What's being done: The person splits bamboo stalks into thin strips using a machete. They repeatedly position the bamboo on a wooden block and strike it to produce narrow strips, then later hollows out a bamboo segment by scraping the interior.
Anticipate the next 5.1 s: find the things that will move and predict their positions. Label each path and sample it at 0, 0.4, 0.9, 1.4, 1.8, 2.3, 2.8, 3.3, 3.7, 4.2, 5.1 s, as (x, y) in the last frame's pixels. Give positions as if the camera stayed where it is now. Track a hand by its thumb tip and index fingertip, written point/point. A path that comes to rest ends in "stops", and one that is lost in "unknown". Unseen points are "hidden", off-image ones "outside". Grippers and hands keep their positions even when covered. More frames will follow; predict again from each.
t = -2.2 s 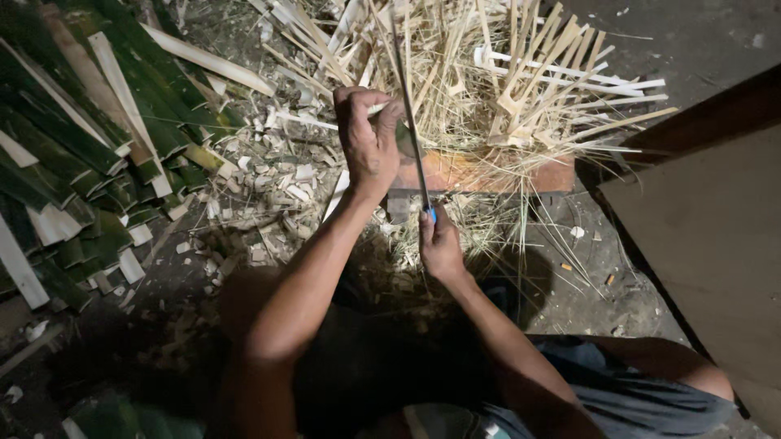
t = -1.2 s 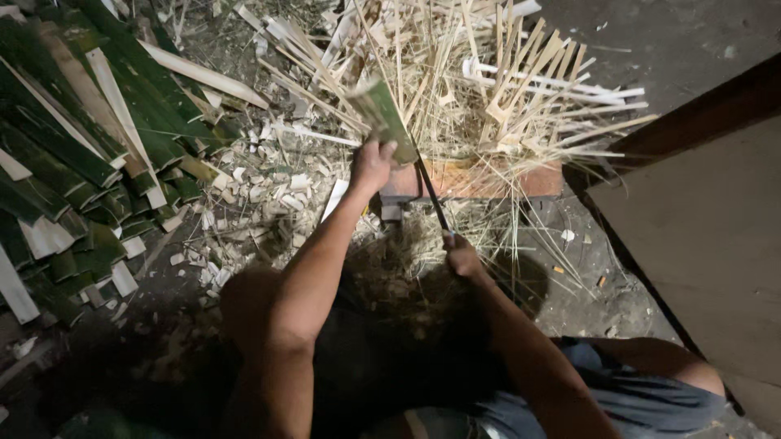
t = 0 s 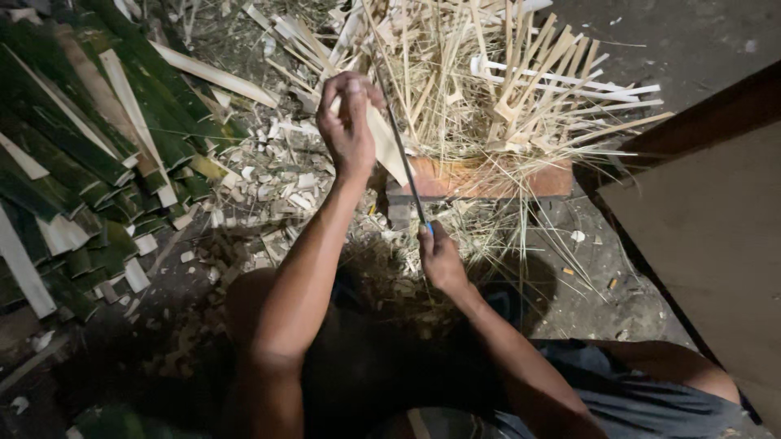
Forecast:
machete with blue handle: (402, 152) (394, 149) (383, 167) (399, 141) (409, 164) (419, 172) (387, 176) (294, 203) (251, 214) (292, 197) (507, 93)
green split bamboo slat: (378, 132) (371, 139) (367, 137) (369, 119) (370, 123) (348, 116) (309, 103) (142, 151) hidden hidden hidden
green split bamboo slat: (337, 204) (337, 204) (337, 204) (337, 204) (337, 204) (337, 204) (337, 204) (337, 204) (337, 204) (212, 297) (427, 120)
left hand: (353, 83)/(362, 75) (343, 99)/(357, 103) (329, 100)/(332, 83) (378, 99)/(335, 58) (373, 101)/(331, 75) (371, 125)/(357, 116) (347, 178)/(335, 166) (163, 196)/(188, 192) (208, 236)/(194, 237) (319, 262)/(306, 251) (447, 144)/(419, 82)
right hand: (428, 229)/(429, 240) (430, 236)/(433, 243) (410, 233)/(412, 232) (428, 230)/(429, 241) (429, 228)/(431, 229) (435, 228)/(439, 238) (409, 227)/(410, 241) (343, 248)/(349, 255) (302, 253)/(311, 262) (339, 246)/(348, 255) (499, 216)/(508, 184)

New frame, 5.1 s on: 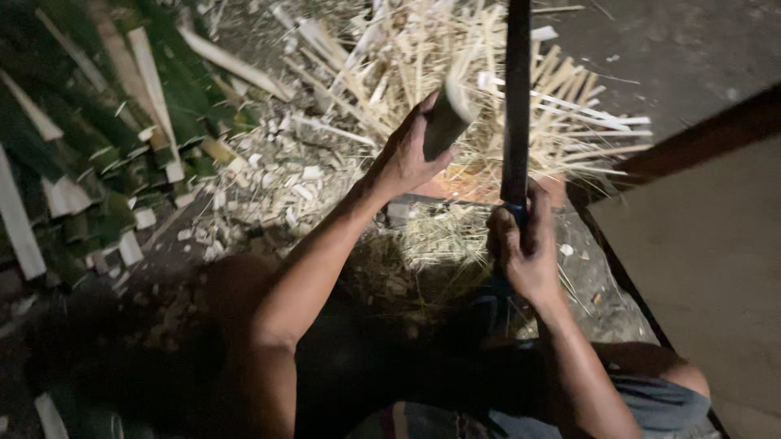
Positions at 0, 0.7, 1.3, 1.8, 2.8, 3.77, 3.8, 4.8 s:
machete with blue handle: (517, 104) (497, 110) (495, 110) (474, 98) (408, 185) (406, 188) (405, 188) (421, 191)
green split bamboo slat: (444, 122) (480, 166) (489, 163) (474, 160) (413, 118) (414, 119) (414, 119) (440, 106)
left hand: (456, 149)/(436, 89) (461, 168)/(484, 137) (457, 160)/(478, 137) (438, 130)/(432, 73) (383, 119)/(397, 104) (393, 101)/(403, 90) (390, 103)/(401, 94) (445, 82)/(435, 69)
right hand: (503, 214)/(513, 187) (495, 218)/(496, 196) (505, 230)/(511, 216) (517, 211)/(510, 190) (420, 218)/(429, 218) (413, 223)/(414, 221) (412, 220)/(413, 219) (433, 231)/(444, 226)

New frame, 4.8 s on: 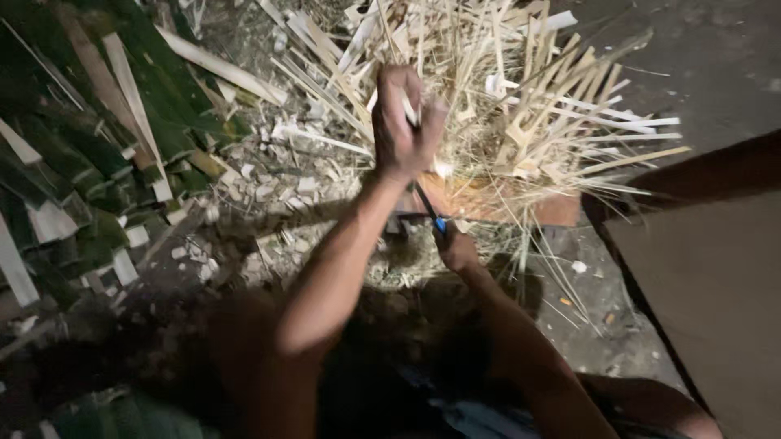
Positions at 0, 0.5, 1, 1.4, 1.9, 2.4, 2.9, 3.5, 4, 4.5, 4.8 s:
machete with blue handle: (423, 195) (420, 183) (412, 147) (401, 132) (402, 162) (427, 212) (420, 193) (425, 193) (432, 192) (408, 129) (429, 175)
green split bamboo slat: (411, 128) (395, 158) (400, 166) (397, 166) (390, 165) (379, 165) (389, 172) (391, 170) (394, 158) (396, 149) (397, 147)
left hand: (432, 91)/(419, 79) (407, 118)/(397, 113) (410, 143)/(401, 135) (405, 134)/(392, 132) (382, 127)/(379, 121) (362, 122)/(361, 119) (366, 123)/(366, 118) (365, 126)/(369, 123) (391, 127)/(390, 101) (403, 125)/(388, 124) (396, 121)/(379, 120)
right hand: (437, 236)/(448, 230) (447, 251)/(445, 251) (441, 246)/(437, 254) (432, 242)/(428, 240) (430, 244)/(428, 252) (437, 247)/(438, 247) (439, 262)/(439, 265) (445, 263)/(441, 270) (446, 260)/(448, 251) (431, 238)/(424, 250) (443, 234)/(441, 248)

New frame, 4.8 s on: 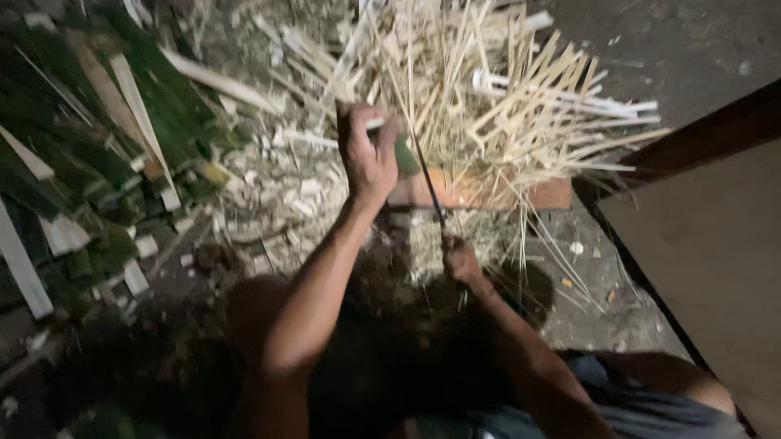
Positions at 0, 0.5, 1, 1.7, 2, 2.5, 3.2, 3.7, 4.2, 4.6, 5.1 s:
machete with blue handle: (425, 171) (427, 163) (420, 176) (510, 197) (478, 180) (425, 209) (415, 182) (414, 181) (405, 196) (344, 178) (212, 185)
green split bamboo slat: (397, 140) (391, 135) (395, 156) (408, 147) (409, 151) (383, 163) (377, 145) (385, 145) (355, 146) (275, 152) (65, 153)
left hand: (396, 115)/(379, 114) (382, 110)/(370, 111) (404, 131)/(391, 127) (417, 150)/(413, 133) (404, 118)/(401, 102) (369, 125)/(373, 129) (389, 133)/(367, 106) (393, 135)/(344, 108) (371, 141)/(349, 121) (322, 202)/(307, 194) (146, 232)/(122, 237)
right hand: (440, 229)/(438, 243) (435, 224)/(437, 233) (436, 242)/(435, 253) (502, 230)/(500, 241) (480, 238)/(479, 244) (431, 243)/(432, 253) (438, 243)/(440, 256) (430, 241)/(430, 251) (424, 248)/(425, 252) (380, 238)/(383, 252) (268, 236)/(280, 244)

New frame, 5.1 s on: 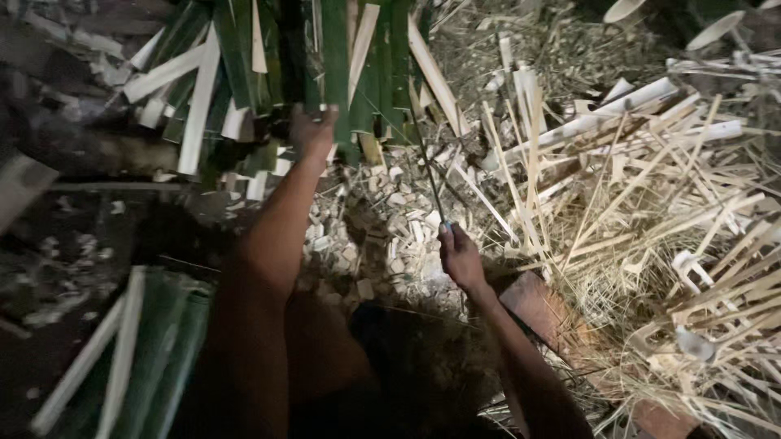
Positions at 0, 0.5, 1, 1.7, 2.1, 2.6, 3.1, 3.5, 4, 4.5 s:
machete with blue handle: (428, 168) (468, 135) (566, 146) (626, 47) (631, 15) outside (737, 19) outside outside outside
thick hollow green bamboo log: hidden outside outside outside outside outside outside outside (567, 77) (588, 66)
left hand: (340, 160)/(320, 151) (439, 199)/(438, 197) (501, 190)/(498, 190) (629, 68)/(628, 58) outside (695, 22)/(685, 17) (611, 91)/(621, 67) (617, 115)/(647, 50) (615, 28)/outside (618, 29)/outside
right hand: (443, 238)/(441, 248) (474, 202)/(482, 206) (563, 211)/(562, 222) (602, 112)/(597, 115) (592, 83)/(587, 93) (608, 75)/(607, 85) (633, 84)/(637, 81) (641, 88)/(677, 75) (686, 94)/(709, 79) (672, 83)/(657, 79)

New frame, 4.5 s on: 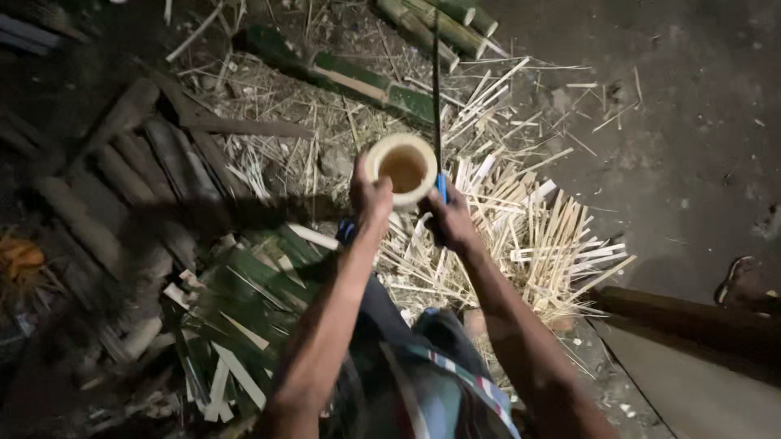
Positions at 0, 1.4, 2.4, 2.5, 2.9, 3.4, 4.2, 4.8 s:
machete with blue handle: (437, 104) (454, 224) (398, 230) (399, 244) (379, 231) (396, 259) (402, 256) (379, 264)
thick hollow green bamboo log: (402, 169) (379, 229) (333, 199) (333, 206) (342, 233) (336, 230) (323, 247) (320, 245)
left hand: (382, 186)/(367, 159) (366, 222)/(343, 217) (376, 254)/(282, 251) (377, 267)/(288, 276) (394, 306)/(317, 314) (394, 307)/(319, 315) (388, 323)/(341, 308) (380, 326)/(339, 315)
right hand: (427, 196)/(423, 191) (462, 261)/(463, 251) (425, 273)/(423, 252) (426, 283)/(424, 264) (421, 290)/(420, 274) (413, 280)/(416, 266) (425, 289)/(428, 282) (416, 300)/(420, 291)

